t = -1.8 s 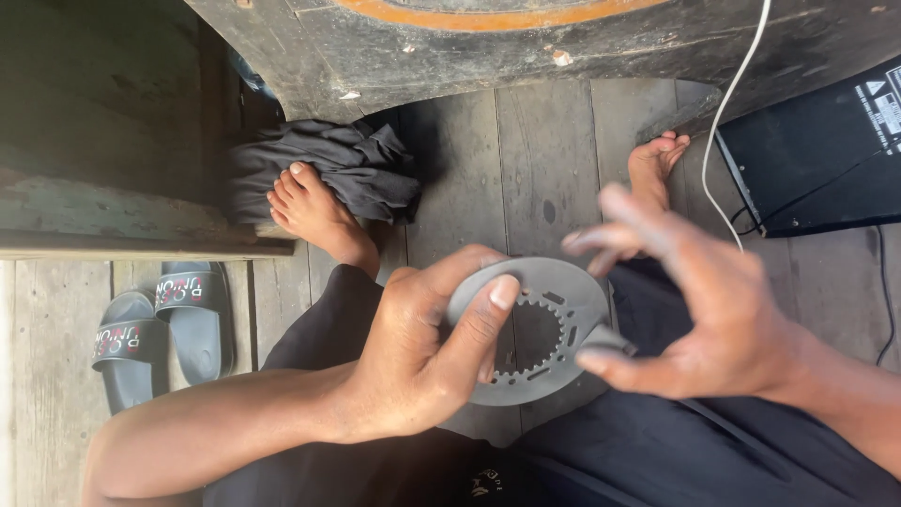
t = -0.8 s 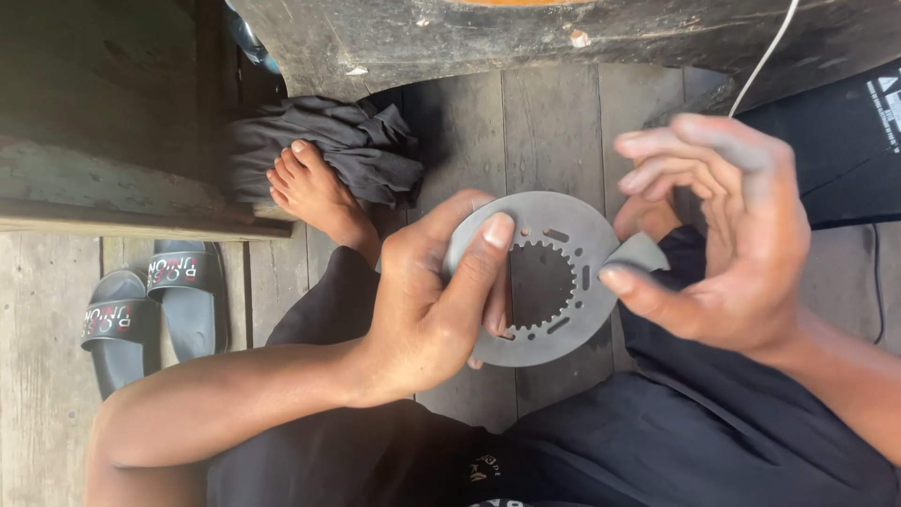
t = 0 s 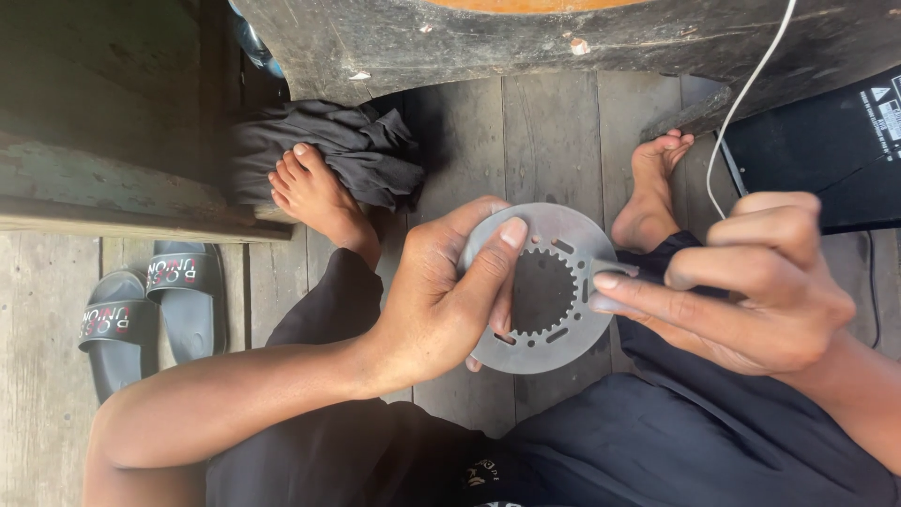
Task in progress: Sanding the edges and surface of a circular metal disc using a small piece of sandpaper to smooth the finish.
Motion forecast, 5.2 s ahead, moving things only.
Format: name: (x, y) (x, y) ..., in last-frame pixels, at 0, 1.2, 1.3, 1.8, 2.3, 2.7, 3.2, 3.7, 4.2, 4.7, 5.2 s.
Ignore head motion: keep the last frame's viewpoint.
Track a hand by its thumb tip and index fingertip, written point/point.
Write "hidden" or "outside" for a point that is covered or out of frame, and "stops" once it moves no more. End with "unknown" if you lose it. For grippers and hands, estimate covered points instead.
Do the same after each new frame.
round metal disc with toothed center hole: (538, 289) (540, 307) (541, 306) (533, 310) (527, 308) (519, 298) (517, 298) (519, 292) (519, 286) (529, 322) (518, 283)
small gray piece of sandpaper: (614, 273) (596, 266) (596, 266) (589, 287) (593, 287) (584, 267) (565, 319) (551, 317) (575, 269) (592, 288) (549, 340)
left hand: (514, 232)/(534, 252) (528, 247)/(554, 260) (529, 249)/(553, 261) (523, 245)/(542, 266) (512, 237)/(520, 276) (501, 226)/(513, 264) (496, 225)/(503, 268) (494, 222)/(514, 251) (489, 214)/(507, 246) (534, 250)/(547, 272) (489, 213)/(508, 235)
right hand: (609, 278)/(608, 281) (606, 317)/(594, 300) (605, 314)/(591, 298) (604, 322)/(594, 313) (605, 342)/(586, 316) (595, 327)/(571, 303) (583, 355)/(560, 345) (567, 347)/(546, 350) (581, 304)/(563, 305) (599, 325)/(585, 323) (576, 346)/(549, 353)

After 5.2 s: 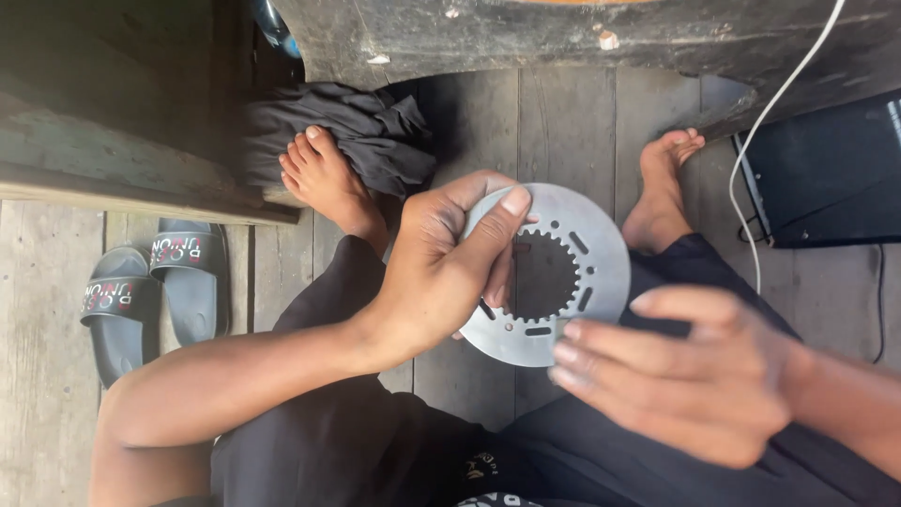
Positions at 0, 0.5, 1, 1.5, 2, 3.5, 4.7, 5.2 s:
round metal disc with toothed center hole: (541, 275) (549, 291) (548, 289) (552, 298) (551, 301) (558, 317) (531, 330) (527, 328)
small gray piece of sandpaper: (566, 335) (590, 309) (616, 260) (630, 255) (619, 267) (604, 244) (592, 258) (575, 256)
left hand: (516, 201)/(533, 225) (534, 220)/(547, 245) (534, 222)/(547, 247) (541, 226)/(555, 247) (541, 233)/(556, 247) (559, 249)/(567, 266) (537, 258)/(547, 282) (530, 256)/(541, 282)
right hand: (593, 342)/(567, 348) (600, 338)/(584, 344) (614, 311)/(591, 323) (619, 307)/(599, 306) (614, 317)/(599, 322) (610, 288)/(589, 269) (607, 291)/(589, 282) (590, 296)/(575, 286)

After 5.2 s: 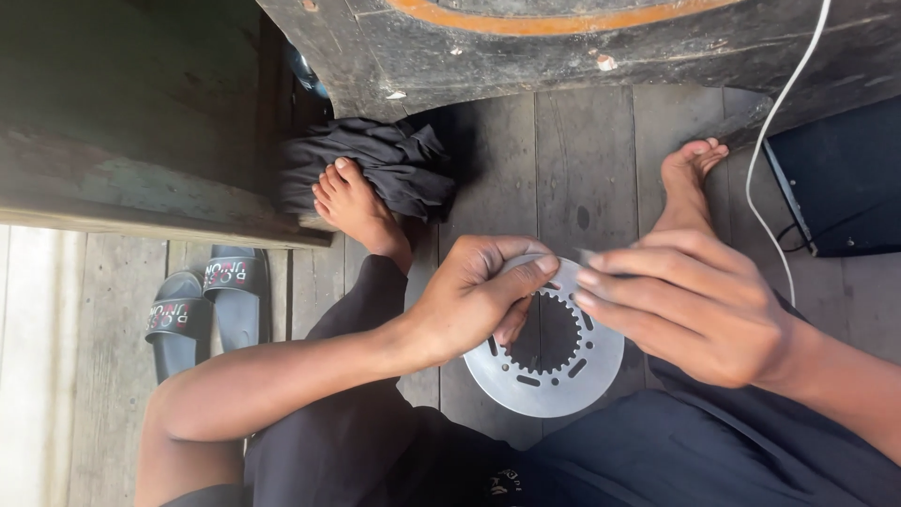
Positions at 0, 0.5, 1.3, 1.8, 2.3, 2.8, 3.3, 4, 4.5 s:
round metal disc with toothed center hole: (543, 335) (532, 303) (540, 285) (538, 285) (558, 308) (549, 275) (553, 272) (568, 273) (552, 261)
small gray piece of sandpaper: (586, 266) (585, 282) (560, 313) (610, 265) (628, 280) (598, 295) (623, 252) (604, 285) (621, 268)
left hand: (544, 267)/(556, 292) (518, 234)/(537, 253) (505, 220)/(523, 242) (508, 223)/(525, 244) (554, 241)/(547, 284) (516, 215)/(518, 260) (519, 220)/(524, 253) (540, 229)/(534, 278) (511, 212)/(516, 257)
right hand: (603, 304)/(586, 294) (593, 314)/(572, 316) (581, 342)/(561, 335) (603, 296)/(592, 304) (639, 316)/(624, 303) (615, 310)/(598, 312) (627, 279)/(609, 277) (617, 320)/(597, 323) (619, 279)/(607, 292)

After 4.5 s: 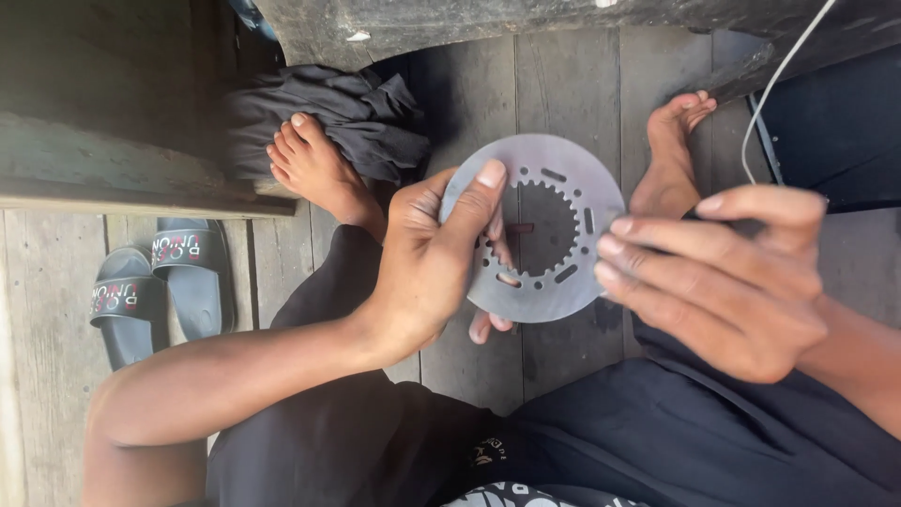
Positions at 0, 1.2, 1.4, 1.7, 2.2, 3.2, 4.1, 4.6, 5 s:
round metal disc with toothed center hole: (534, 228) (537, 221) (537, 221) (542, 229) (547, 233) (539, 219) (541, 217) (542, 213) (542, 209)
small gray piece of sandpaper: (611, 234) (583, 207) (585, 205) (607, 215) (615, 222) (590, 221) (575, 228) (571, 233) (598, 229)
left hand: (486, 171)/(492, 225) (493, 171)/(496, 227) (492, 172)/(495, 227) (496, 176)/(497, 231) (504, 181)/(503, 234) (496, 177)/(501, 228) stops
right hand: (607, 247)/(595, 262) (602, 235)/(581, 252) (606, 240)/(588, 254) (607, 239)/(592, 252) (614, 245)/(598, 260) (606, 251)/(580, 265) (585, 261)/(562, 274) (580, 266)/(559, 281) (593, 257)/(573, 276)

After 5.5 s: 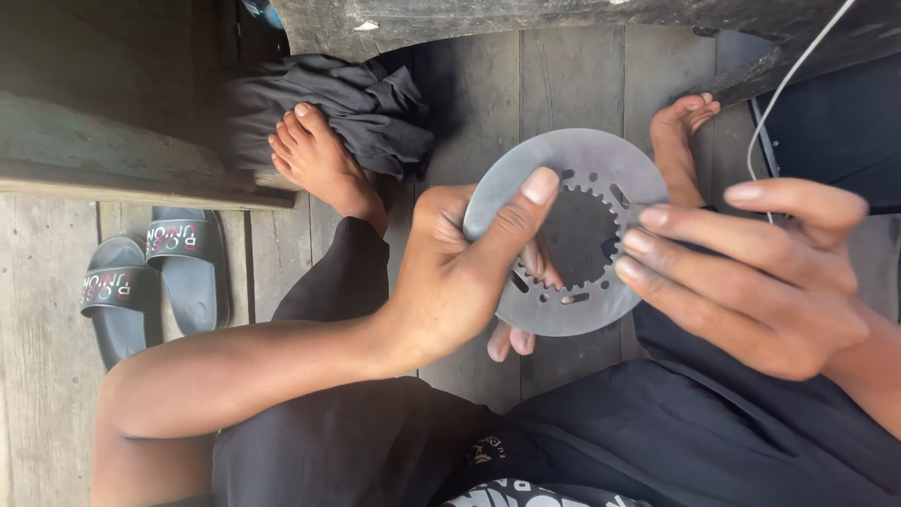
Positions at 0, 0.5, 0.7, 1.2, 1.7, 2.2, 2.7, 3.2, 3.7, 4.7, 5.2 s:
round metal disc with toothed center hole: (566, 232) (552, 201) (547, 200) (544, 201) (554, 208) (548, 202) (543, 199) (547, 204) (538, 201) (543, 218) (543, 214)
small gray piece of sandpaper: (638, 225) (586, 208) (605, 198) (629, 187) (624, 198) (614, 191) (601, 179) (619, 194) (599, 186) (603, 223) (659, 164)
left hand: (537, 186)/(527, 274) (505, 169)/(524, 249) (503, 170)/(521, 248) (503, 169)/(524, 243) (521, 175)/(536, 251) (512, 172)/(527, 244) (509, 169)/(528, 245) (510, 172)/(526, 244) (504, 172)/(524, 245) (508, 185)/(511, 266) (507, 187)/(510, 267)
right hand: (639, 252)/(623, 273) (603, 242)/(585, 253) (619, 234)/(599, 244) (619, 208)/(609, 230) (617, 236)/(606, 243) (618, 232)/(605, 243) (614, 222)/(589, 225) (615, 235)/(603, 234) (615, 224)/(592, 230) (583, 285)/(575, 269) (607, 302)/(598, 226)

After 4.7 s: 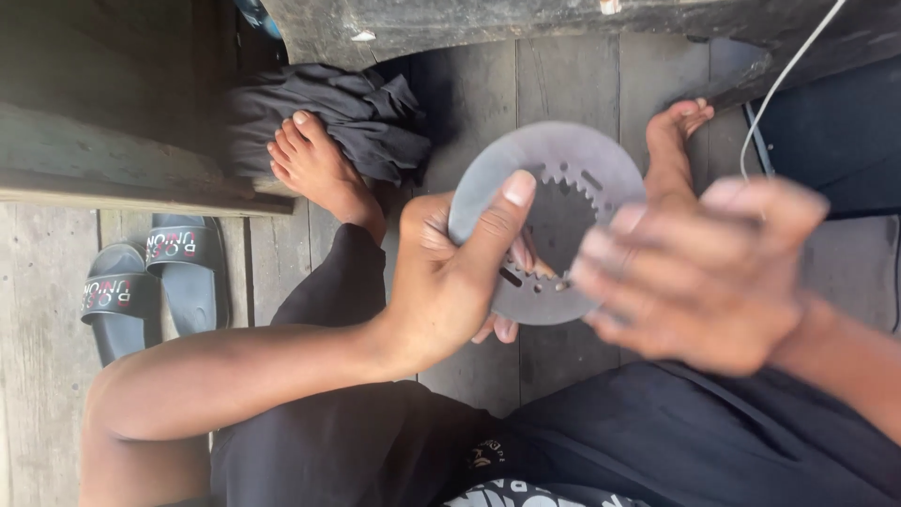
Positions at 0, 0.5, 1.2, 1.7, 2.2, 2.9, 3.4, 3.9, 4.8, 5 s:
round metal disc with toothed center hole: (548, 223) (548, 218) (539, 210) (532, 209) (537, 207) (542, 224) (542, 231) (563, 231) (590, 295) (591, 295)
small gray piece of sandpaper: (605, 228) (660, 171) (627, 230) (592, 256) (641, 185) (653, 194) (599, 279) (665, 200) (674, 277) (678, 286)
left hand: (514, 190)/(516, 270) (513, 192)/(515, 270) (492, 180)/(505, 258) (484, 177)/(500, 254) (499, 188)/(507, 268) (511, 183)/(501, 266) (493, 177)/(492, 272) (531, 193)/(519, 286) (571, 242)/(533, 317) (570, 242)/(534, 320)
right hand: (585, 289)/(578, 273) (609, 305)/(600, 231) (581, 307)/(594, 219) (555, 331)/(564, 233) (583, 319)/(588, 233) (587, 306)/(613, 214) (600, 373)/(585, 272) (639, 292)/(625, 256) (673, 304)/(634, 314) (688, 315)/(645, 317)

